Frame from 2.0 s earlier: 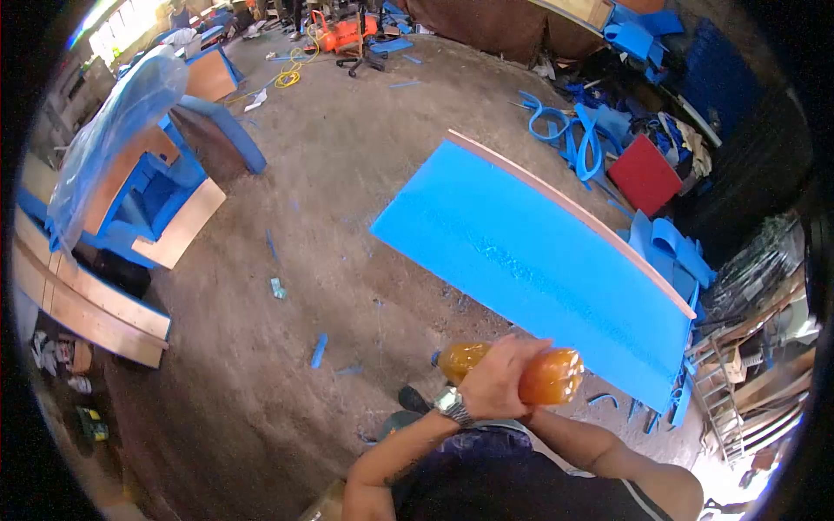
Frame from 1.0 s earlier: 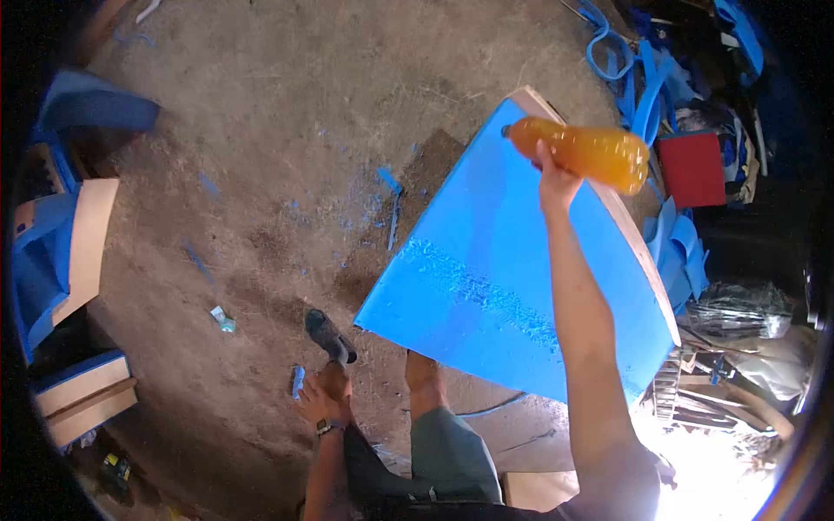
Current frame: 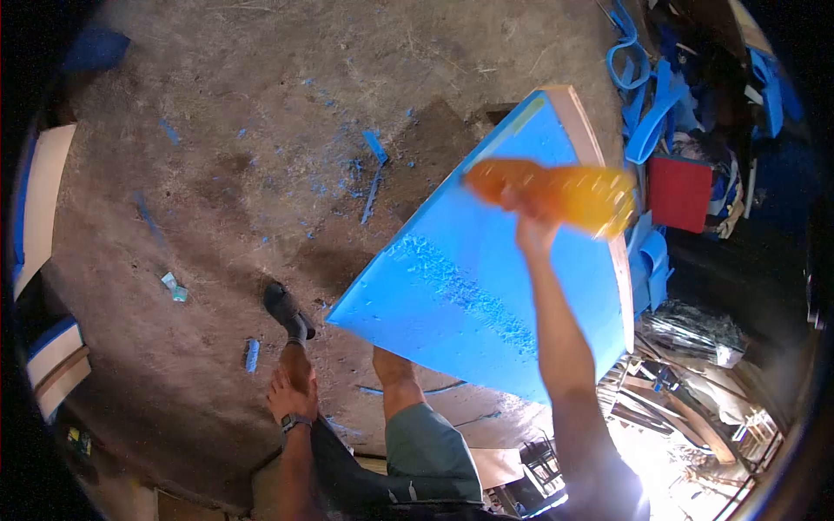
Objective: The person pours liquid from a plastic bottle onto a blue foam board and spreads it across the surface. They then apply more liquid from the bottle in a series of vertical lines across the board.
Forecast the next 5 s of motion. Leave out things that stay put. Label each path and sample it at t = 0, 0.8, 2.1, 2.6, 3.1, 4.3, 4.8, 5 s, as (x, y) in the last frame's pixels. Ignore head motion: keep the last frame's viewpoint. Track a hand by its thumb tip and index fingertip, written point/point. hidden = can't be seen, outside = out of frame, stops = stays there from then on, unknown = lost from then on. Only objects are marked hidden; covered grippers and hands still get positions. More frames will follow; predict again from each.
plastic bottle of amber glue: (553, 193) (427, 331) (383, 385) (475, 345) (610, 158) (618, 228) (623, 299) (619, 291)
left hand: (314, 378)/(279, 364) (316, 387)/(282, 369) (314, 397)/(281, 380) (317, 389)/(284, 375) (325, 389)/(286, 372) (528, 367)/(537, 339) (549, 305)/(560, 274) (547, 305)/(563, 277)
right hand: (517, 192)/(530, 177) (420, 305)/(427, 291) (372, 358)/(371, 341) (477, 320)/(483, 306) (578, 148)/(586, 141) (615, 235)/(625, 225) (614, 294)/(624, 285) (621, 292)/(631, 283)

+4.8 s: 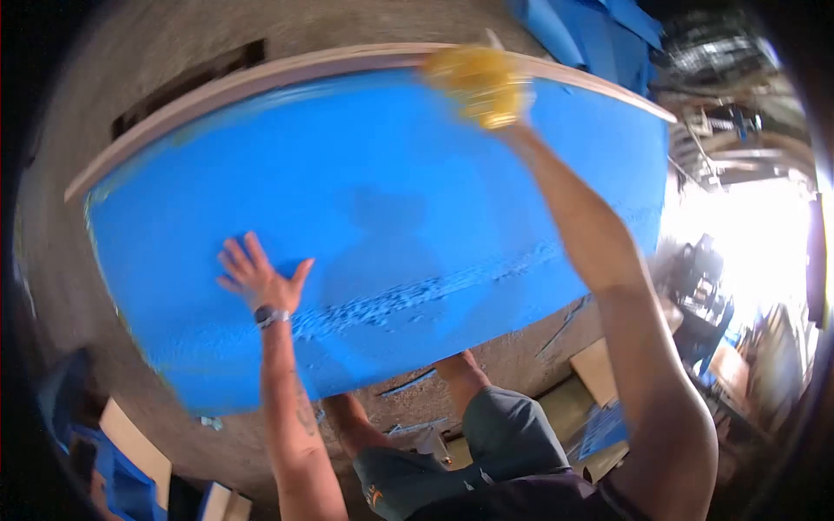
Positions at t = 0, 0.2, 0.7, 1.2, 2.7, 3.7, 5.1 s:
plastic bottle of amber glue: (474, 85) (352, 120) (507, 77) (645, 119) (676, 143) (694, 178) (684, 226)
left hand: (306, 261)/(245, 233) (308, 260)/(249, 232) (296, 260)/(248, 237) (577, 183)/(563, 159) (615, 166)/(607, 160) unknown
right hand: (442, 100)/(443, 67) (396, 100)/(386, 67) (524, 93)/(528, 67) (636, 122)/(638, 110) (678, 137)/(680, 127) (685, 171)/(687, 166) (674, 222)/(677, 215)

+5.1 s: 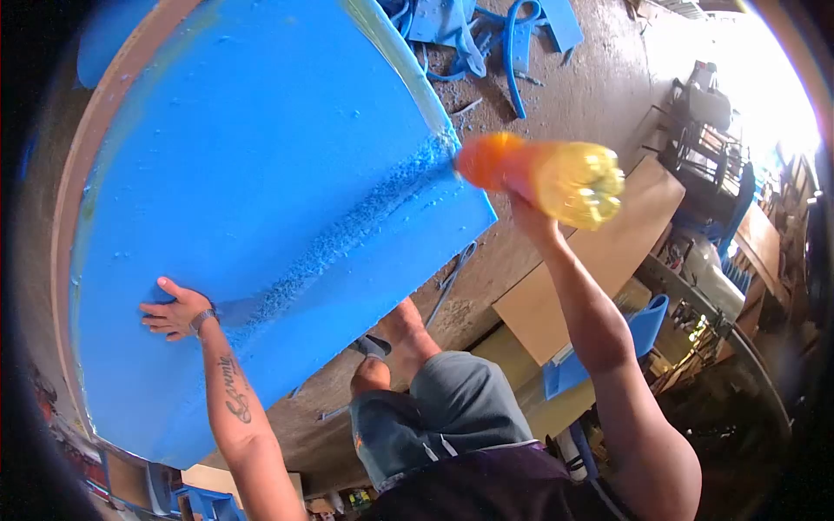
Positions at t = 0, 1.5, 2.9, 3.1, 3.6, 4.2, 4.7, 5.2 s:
plastic bottle of amber glue: (541, 176) (540, 286) (543, 236) (542, 250) (530, 187) (502, 211) (533, 208) (516, 268)
right hand: (494, 177)/(505, 151) (509, 291)/(525, 277) (510, 238)/(526, 230) (505, 250)/(521, 242) (486, 197)/(492, 185) (443, 214)/(459, 197) (479, 220)/(494, 198) (492, 271)/(490, 257)

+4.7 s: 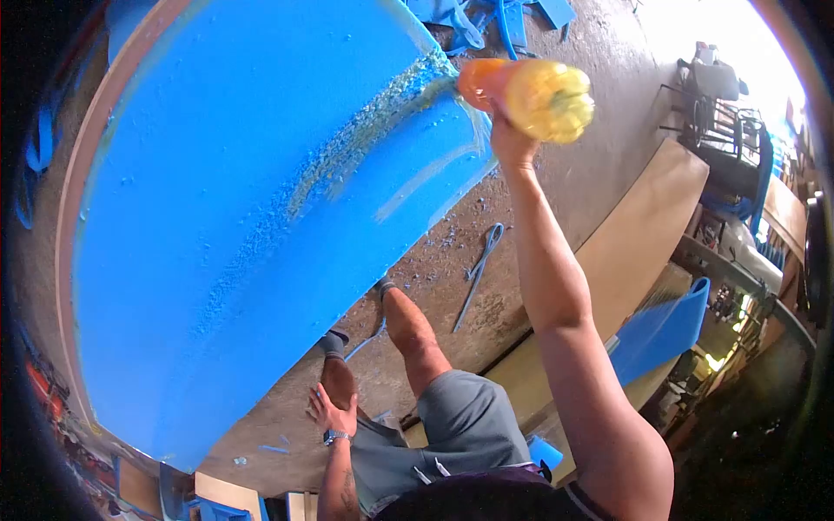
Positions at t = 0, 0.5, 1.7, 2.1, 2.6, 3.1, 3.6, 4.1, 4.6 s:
plastic bottle of amber glue: (528, 96) (532, 184) (427, 339) (354, 379) (340, 279) (458, 113) (279, 389) (242, 396) (377, 299)
left hand: (356, 398)/(316, 384) (347, 399)/(309, 381) (251, 368)/(234, 376) (254, 378)/(233, 378) (255, 383)/(232, 377) (256, 383)/(230, 377) (253, 382)/(229, 378) (253, 384)/(234, 360) (257, 381)/(233, 371)
right hand: (477, 114)/(488, 95) (506, 186)/(502, 175) (403, 315)/(403, 305) (327, 354)/(328, 347) (302, 275)/(303, 264) (420, 124)/(433, 114) (277, 353)/(269, 338) (249, 376)/(250, 374) (354, 301)/(350, 286)

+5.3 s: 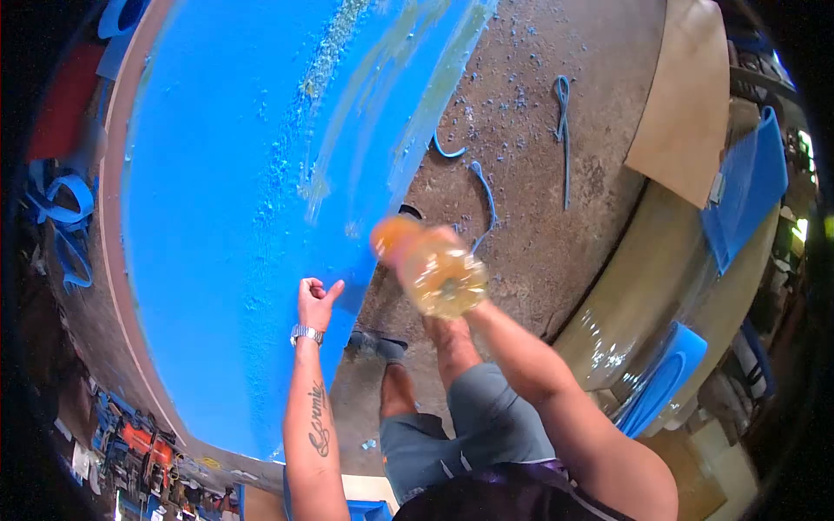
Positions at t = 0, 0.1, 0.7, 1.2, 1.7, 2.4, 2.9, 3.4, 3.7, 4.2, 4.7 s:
plastic bottle of amber glue: (430, 266) (405, 292) (348, 321) (301, 328) (367, 43) (366, 350) (461, 161) (384, 367) (343, 466) (283, 492) (315, 482)
left hand: (342, 281)/(320, 283) (328, 302)/(308, 305) (307, 351)/(283, 351) (306, 349)/(284, 349) (307, 352)/(284, 351) (317, 346)/(294, 335) (317, 350)/(294, 337) (323, 394)/(308, 387) (349, 472)/(309, 449) (286, 504)/(269, 493) (330, 484)/(286, 473)
right hand: (420, 252)/(420, 238) (407, 272)/(407, 256) (338, 286)/(336, 278) (296, 276)/(289, 265) (335, 66)/(341, 49) (350, 336)/(347, 325) (432, 181)/(444, 165) (369, 376)/(374, 366) (348, 455)/(338, 436) (299, 495)/(275, 475) (309, 483)/(294, 454)

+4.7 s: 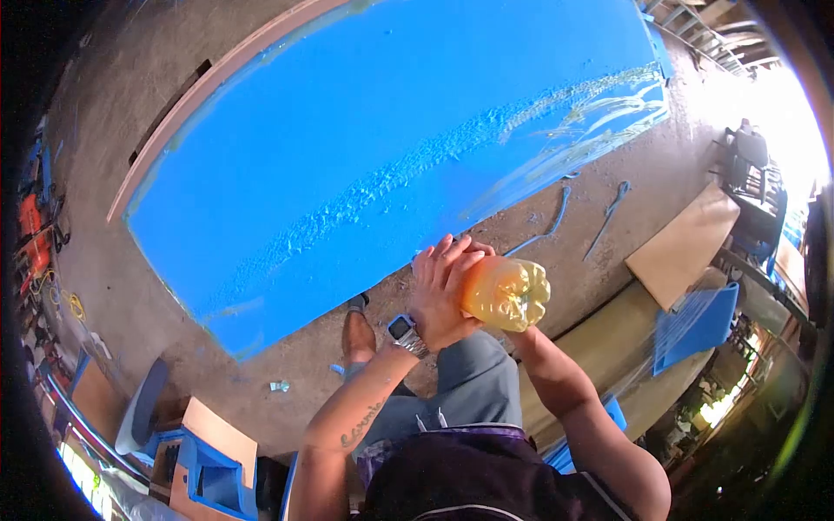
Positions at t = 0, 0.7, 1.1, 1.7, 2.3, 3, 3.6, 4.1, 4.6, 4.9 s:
plastic bottle of amber glue: (490, 289) (487, 187) (397, 236) (504, 182) (558, 159) (603, 102) (436, 218) (318, 300) (294, 297) (423, 212)
left hand: (484, 311)/(476, 252) (379, 342)/(341, 334) (373, 339)/(338, 327) (395, 329)/(359, 313) (410, 329)/(374, 313) (410, 334)/(373, 323) (357, 354)/(324, 341) (324, 374)/(297, 358) (327, 372)/(298, 358) (304, 386)/(276, 374)
right hand: (463, 296)/(465, 247) (470, 166)/(472, 147) (401, 211)/(394, 196) (511, 148)/(504, 138) (553, 140)/(550, 131) (588, 98)/(590, 91) (430, 189)/(428, 176) (321, 273)/(321, 259) (291, 277)/(291, 260) (399, 198)/(409, 184)

